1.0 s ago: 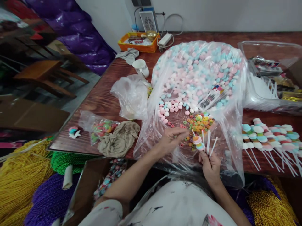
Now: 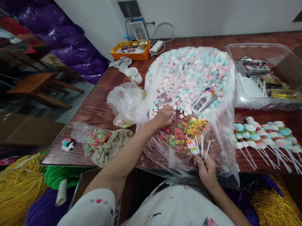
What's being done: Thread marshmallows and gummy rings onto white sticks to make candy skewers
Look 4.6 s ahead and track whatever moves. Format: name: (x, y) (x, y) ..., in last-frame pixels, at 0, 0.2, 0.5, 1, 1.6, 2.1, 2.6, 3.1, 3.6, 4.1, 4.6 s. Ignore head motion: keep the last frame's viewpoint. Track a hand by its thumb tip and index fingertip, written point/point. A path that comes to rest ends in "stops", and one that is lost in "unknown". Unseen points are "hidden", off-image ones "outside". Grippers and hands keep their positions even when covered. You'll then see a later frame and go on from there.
candy skewer on white stick: (193, 147) (193, 147) (192, 148) (182, 157) (179, 164) (179, 162) (179, 161) (179, 158) (190, 156) (295, 150) (294, 150)
bunch of white sticks: (203, 148) (203, 147) (203, 147) (194, 153) (194, 157) (194, 157) (195, 157) (192, 153) (194, 155) (210, 154) (227, 154)
pink marshmallow: hidden hidden hidden (173, 140) (170, 144) (170, 144) (174, 146) (177, 143) (179, 143) hidden hidden
left hand: (175, 114)/(175, 117) (175, 114)/(175, 117) (175, 116)/(179, 117) (174, 143)/(172, 135) (171, 149)/(167, 142) (171, 149)/(168, 143) (172, 150)/(174, 147) (174, 152)/(173, 142) (176, 148)/(177, 138) (175, 155)/(179, 152) (160, 126)/(161, 125)
right hand: (197, 157)/(196, 163) (197, 157)/(196, 163) (197, 156)/(196, 163) (194, 163)/(190, 164) (193, 168)/(191, 171) (193, 167)/(191, 171) (193, 167)/(189, 170) (191, 164)/(187, 166) (196, 166)/(190, 165) (283, 152)/(279, 150) (215, 157)/(210, 152)

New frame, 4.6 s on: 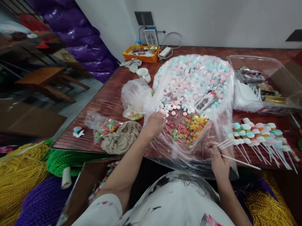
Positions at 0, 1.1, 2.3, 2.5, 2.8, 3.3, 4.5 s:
bunch of white sticks: (226, 146) (218, 138) (197, 145) (194, 151) (190, 158) (189, 156) (202, 141)
candy skewer on white stick: hidden hidden (191, 142) (190, 145) (188, 146) (187, 145) (199, 141)
pink marshmallow: hidden hidden (181, 131) (179, 136) (178, 136) (177, 135) (200, 142)
right hand: (215, 148)/(211, 145) (213, 143)/(209, 142) (202, 153)/(196, 148) (201, 158)/(193, 149) (198, 164)/(189, 153) (192, 160)/(185, 155) (204, 151)/(200, 152)

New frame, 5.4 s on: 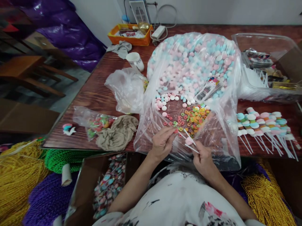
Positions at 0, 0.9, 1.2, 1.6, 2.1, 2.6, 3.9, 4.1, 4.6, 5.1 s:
bunch of white sticks: (191, 139) (191, 145) (191, 153) (191, 155) (189, 153) (205, 128) (198, 134) (200, 134) (198, 137) (196, 137)
candy skewer on white stick: (188, 141) (187, 140) (186, 142) (186, 143) (187, 142) (201, 129) (194, 133) (194, 133) (193, 135) (192, 135)
pink marshmallow: (189, 141) (188, 141) (187, 144) (188, 144) (187, 143) (202, 130) (196, 136) (196, 134) (195, 136) (193, 136)
left hand: (176, 135)/(178, 131) (174, 134)/(177, 130) (172, 133)/(173, 130) (171, 135)/(172, 132) (178, 138)/(179, 136) (188, 131)/(191, 128) (191, 137)/(196, 136) (172, 119)/(177, 115) (167, 114)/(168, 115) (165, 114)/(167, 115)
right hand: (196, 151)/(189, 148) (194, 149)/(188, 148) (193, 151)/(187, 150) (194, 152)/(188, 150) (194, 152)/(187, 148) (206, 140)/(201, 137) (197, 143)/(193, 142) (198, 142)/(195, 143) (197, 142)/(193, 141) (197, 142)/(192, 142)

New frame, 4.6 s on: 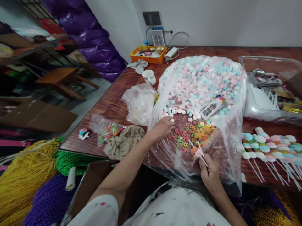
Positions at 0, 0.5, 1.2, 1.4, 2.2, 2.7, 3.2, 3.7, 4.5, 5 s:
bunch of white sticks: (202, 154) (200, 155) (193, 170) (194, 167) (191, 170) (189, 168) (192, 170) (193, 162) (199, 157) (217, 154)
candy skewer on white stick: (197, 151) (195, 152) (191, 154) (192, 156) (190, 155) (189, 156) (189, 157) (190, 154) (194, 155) (206, 147)
pink marshmallow: (199, 153) (197, 153) (194, 158) (195, 159) (195, 160) (192, 160) (190, 160) (192, 156) (196, 157) (208, 152)
orange gummy ring: (194, 150) (193, 150) (190, 155) (190, 155) (190, 156) (187, 156) (187, 156) hidden hidden hidden
pale pink marshmallow: (172, 120) (170, 122) (179, 143) (182, 148) (180, 146) (181, 146) (186, 151) (187, 151) (193, 153) (204, 143)
left hand: (172, 127)/(174, 127) (171, 127)/(172, 128) (184, 150)/(182, 140) (185, 154)/(184, 144) (182, 151)/(180, 141) (179, 151)/(182, 147) (180, 157)/(185, 153) (185, 157)/(190, 150) (190, 158)/(196, 153) (181, 145)/(184, 136)
right hand: (201, 160)/(196, 159) (200, 161)/(196, 160) (203, 171)/(194, 163) (204, 172)/(196, 165) (204, 173)/(196, 165) (201, 174)/(194, 167) (195, 169)/(188, 166) (198, 167)/(189, 160) (199, 167)/(194, 167) (208, 159)/(206, 166)

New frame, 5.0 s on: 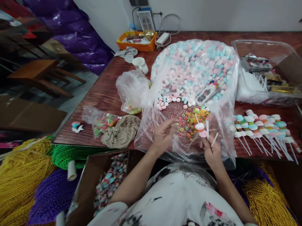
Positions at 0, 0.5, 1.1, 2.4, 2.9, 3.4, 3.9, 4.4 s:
bunch of white sticks: (211, 135) (211, 134) (207, 136) (191, 152) (191, 150) (190, 150) (197, 145) (207, 142)
candy skewer on white stick: (201, 129) (202, 129) (199, 130) (187, 139) (187, 139) (187, 139) (189, 139) (200, 135)
pink marshmallow: (203, 134) (203, 133) (201, 134) (191, 142) (190, 142) (191, 142) (192, 142) (203, 138)
pale pink marshmallow: (200, 126) (200, 126) (197, 128) (185, 136) (184, 137) (184, 137) (186, 136) (197, 132)
yellow gummy ring: hidden hidden hidden (174, 129) (174, 129) (176, 131) (181, 132) hidden
left hand: (178, 128)/(180, 120) (180, 125)/(183, 124) (183, 123)/(186, 123) (173, 131)/(174, 129) (172, 132)/(173, 130) (173, 133)/(177, 132) (170, 129)/(170, 124) (182, 133)/(184, 133)
right hand: (203, 140)/(202, 146) (205, 138)/(204, 146) (203, 140)/(201, 145) (199, 149)/(191, 145) (198, 149)/(192, 147) (200, 151)/(192, 147) (196, 147)/(192, 148) (206, 145)/(202, 143)

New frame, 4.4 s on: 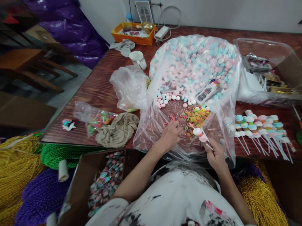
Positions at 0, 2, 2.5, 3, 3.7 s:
bunch of white sticks: (207, 141) (197, 148) (197, 148) (200, 151) (190, 159)
candy skewer on white stick: (200, 134) (192, 135) (192, 135) (191, 137) (184, 143)
pink marshmallow: (203, 137) (194, 140) (194, 140) (195, 141) (191, 147)
pale pink marshmallow: (197, 131) (188, 134) (188, 134) (189, 135) (184, 140)
yellow gummy ring: hidden (184, 132) (184, 132) (185, 133) (180, 137)
pink marshmallow: hidden hidden hidden (174, 121) (173, 131)
left hand: (181, 132)/(184, 132) (177, 99)/(178, 101) (174, 101)/(175, 102) (175, 122)/(175, 117) (173, 136)/(173, 130)
right hand: (206, 144)/(202, 142) (199, 145)/(194, 142) (198, 145)/(193, 141) (200, 147)/(194, 144) (201, 157)/(193, 151)

